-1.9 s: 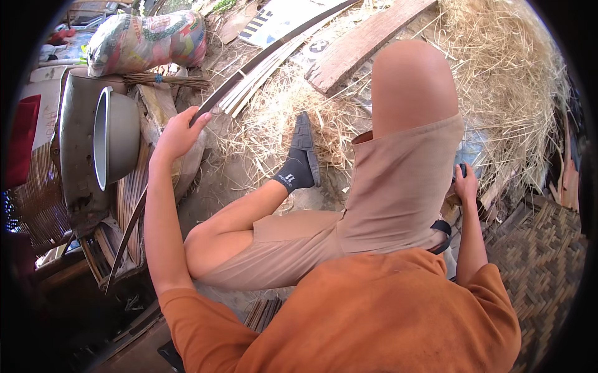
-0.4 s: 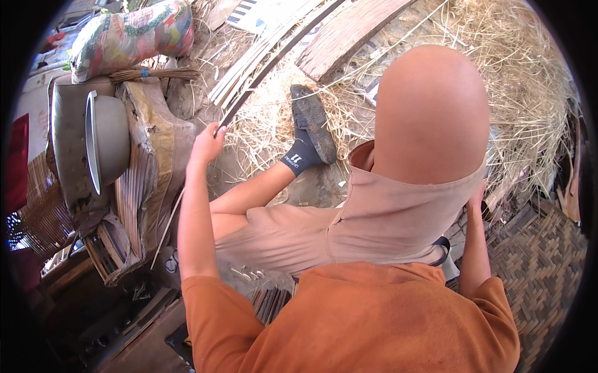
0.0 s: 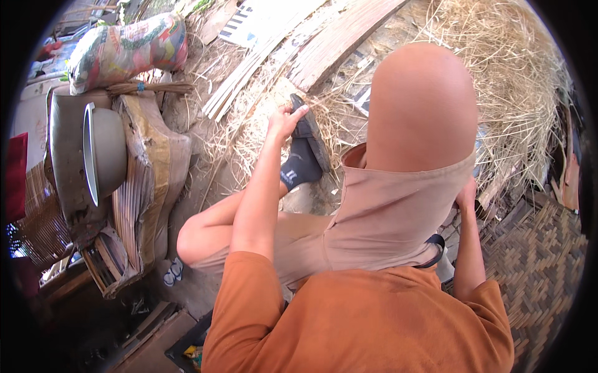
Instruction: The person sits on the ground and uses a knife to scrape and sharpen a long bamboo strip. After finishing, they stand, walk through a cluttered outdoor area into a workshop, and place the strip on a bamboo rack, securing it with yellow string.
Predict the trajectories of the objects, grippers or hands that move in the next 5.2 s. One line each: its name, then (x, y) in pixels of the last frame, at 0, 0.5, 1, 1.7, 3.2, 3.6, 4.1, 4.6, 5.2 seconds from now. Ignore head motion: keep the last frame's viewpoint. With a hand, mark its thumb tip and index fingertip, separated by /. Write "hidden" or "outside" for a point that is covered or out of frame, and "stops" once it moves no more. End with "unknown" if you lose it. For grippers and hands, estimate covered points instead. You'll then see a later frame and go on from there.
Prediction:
long dark bamboo strip: (245, 123) (245, 123) (245, 123) (245, 123) (245, 123) (245, 123) (245, 123) (239, 104) (254, 80)
black slide sandal: (310, 132) (298, 110) (169, 147) (198, 89) (308, 147) stops
thin pale bamboo shaving: (360, 73) (345, 53) (125, 135) (185, 82) (205, 76) (123, 104) hidden hidden hidden
left hand: (307, 110)/(288, 110) (277, 85)/(281, 90) (104, 238)/(98, 213) (138, 127)/(148, 99) (206, 72)/(207, 91) (98, 151)/(107, 152) (174, 170)/(163, 172) (247, 113)/(246, 112) (251, 118)/(250, 120)
right hand: (455, 169)/(460, 162) (458, 169)/(463, 160) (456, 161)/(460, 157) (455, 138)/(458, 135) (454, 170)/(460, 162) (453, 171)/(459, 163) (454, 171)/(460, 165) (451, 160)/(456, 157) (453, 170)/(461, 167)

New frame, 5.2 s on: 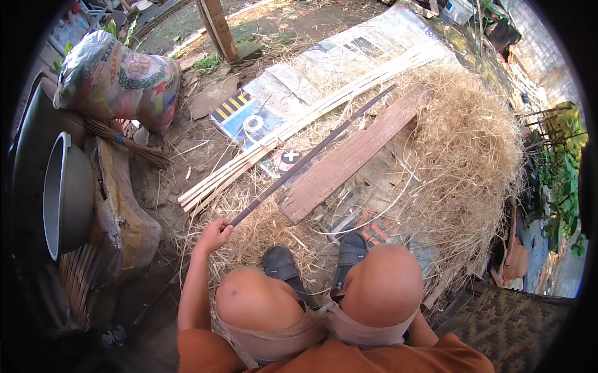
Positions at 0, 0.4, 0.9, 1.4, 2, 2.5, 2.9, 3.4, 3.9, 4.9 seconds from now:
long dark bamboo strip: (252, 205) (253, 230) (286, 224) (283, 225) (270, 238) (290, 220) (270, 236) (261, 237) (279, 225) (274, 235)
knife with dark handle: hidden hidden (377, 204) (333, 197) (362, 176) (341, 194) (342, 191) (394, 144) (310, 219) (380, 158)
left hand: (230, 228)/(228, 228) (253, 237)/(251, 238) (282, 233)/(275, 242) (273, 240)/(265, 245) (220, 292)/(210, 292) (286, 229)/(282, 227) (247, 263)/(240, 261) (231, 280)/(225, 281) (271, 236)/(268, 233) (239, 275)/(232, 269)
right hand: (402, 283)/(409, 278) (405, 283)/(412, 276) (380, 230)/(386, 214) (344, 216)/(345, 203) (372, 194)/(376, 184) (356, 212)/(358, 202) (368, 196)/(370, 185) (395, 158)/(398, 156) (336, 228)/(339, 217) (387, 175)/(391, 170)

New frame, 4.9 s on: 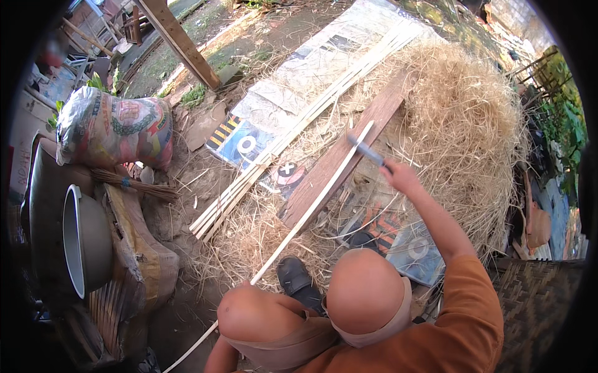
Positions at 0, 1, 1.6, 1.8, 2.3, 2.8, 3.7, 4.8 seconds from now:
long dark bamboo strip: (279, 249) (283, 248) (270, 265) (270, 270) (280, 245) (276, 246) (283, 252) (273, 263)
knife with dark handle: (371, 154) (343, 183) (350, 164) (389, 135) (322, 208) (314, 216) (303, 241) (320, 221)
left hand: (255, 292)/(248, 287) (280, 264)/(274, 274) (265, 290)/(259, 293) (262, 293)/(255, 295) (283, 248)/(276, 246) (281, 244)/(275, 249) (282, 253)/(283, 263) (267, 266)/(268, 277)
right hand: (381, 170)/(384, 163) (353, 207)/(356, 198) (365, 176)/(368, 170) (386, 142)/(390, 142) (336, 226)/(340, 215) (335, 234)/(334, 218) (327, 248)/(329, 234) (345, 231)/(346, 216)

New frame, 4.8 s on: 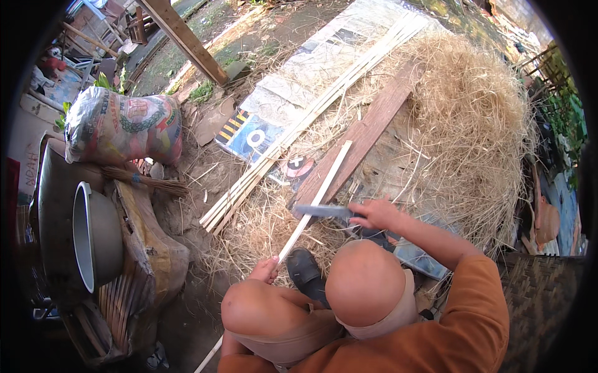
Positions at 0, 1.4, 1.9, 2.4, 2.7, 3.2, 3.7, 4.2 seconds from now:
long dark bamboo strip: (283, 255) (261, 290) (242, 299) (239, 318) (262, 286) (265, 253) (251, 196) (302, 148)
knife with dark handle: (331, 212) (367, 182) (341, 170) (355, 167) (351, 158) (344, 162) (394, 187) (397, 178)
left hand: (277, 258)/(278, 269) (284, 267)/(276, 261) (245, 308)/(231, 311) (223, 333)/(227, 328) (228, 327)/(230, 322) (209, 331)/(211, 323) (196, 293)/(201, 285) (210, 265)/(222, 256)
right hand: (355, 222)/(356, 207) (365, 174)/(362, 169) (334, 160)/(336, 171) (349, 153)/(350, 165) (349, 153)/(349, 157) (338, 165)/(338, 152) (386, 203)/(399, 186) (300, 141)/(301, 144)

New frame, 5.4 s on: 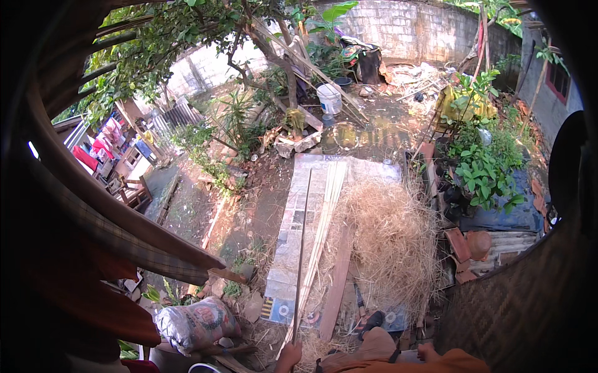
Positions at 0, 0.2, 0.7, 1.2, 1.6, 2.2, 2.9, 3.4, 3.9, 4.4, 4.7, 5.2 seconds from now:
long dark bamboo strip: (299, 280) (307, 267) (317, 205) (324, 145) (347, 112) (375, 60) (408, 39) (440, 44) (462, 53) (482, 68) (498, 80) (527, 99)
left hand: (301, 340)/(294, 345) (308, 313)/(301, 315) (314, 237)/(310, 245) (313, 167)/(311, 175) (335, 125)/(334, 128) (369, 68)/(368, 69) (398, 44)/(400, 47) (429, 45)/(431, 49) (454, 52)/(455, 56) (476, 66)/(476, 69) (493, 77)/(493, 80) (521, 94)/(520, 96)
right hand: (417, 343)/(415, 349) (426, 318)/(426, 322) (404, 247)/(402, 250) (385, 231)/(384, 236) (392, 188)/(391, 193) (414, 121)/(412, 124) (412, 123)/(410, 126) (432, 110)/(429, 114) (450, 113)/(449, 115) (461, 113)/(459, 115) (484, 121)/(482, 123) (518, 129)/(517, 130)

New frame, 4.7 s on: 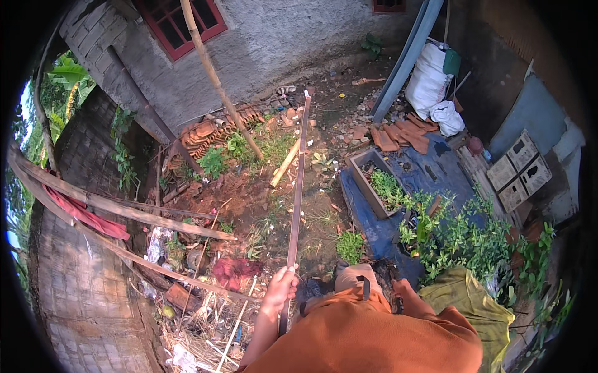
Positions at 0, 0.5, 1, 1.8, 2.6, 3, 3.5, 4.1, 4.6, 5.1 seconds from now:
long dark bamboo strip: (293, 242) (290, 125) (297, 72) (353, 26) (394, 15) (409, 4) outside outside outside outside
left hand: (291, 268)/(297, 266) (285, 144)/(288, 150) (294, 85)/(292, 91) (346, 32)/(344, 35) (385, 16)/(383, 18) (406, 7)/(405, 8) outside outside outside outside
right hand: (390, 280)/(390, 283) (364, 183)/(364, 186) (362, 160)/(361, 165) (371, 54)/(370, 57) (402, 31)/(401, 32) (428, 28)/(427, 30) (445, 47)/(444, 49) (463, 40)/(463, 41) (452, 32)/(452, 34) (443, 26)/(444, 27)

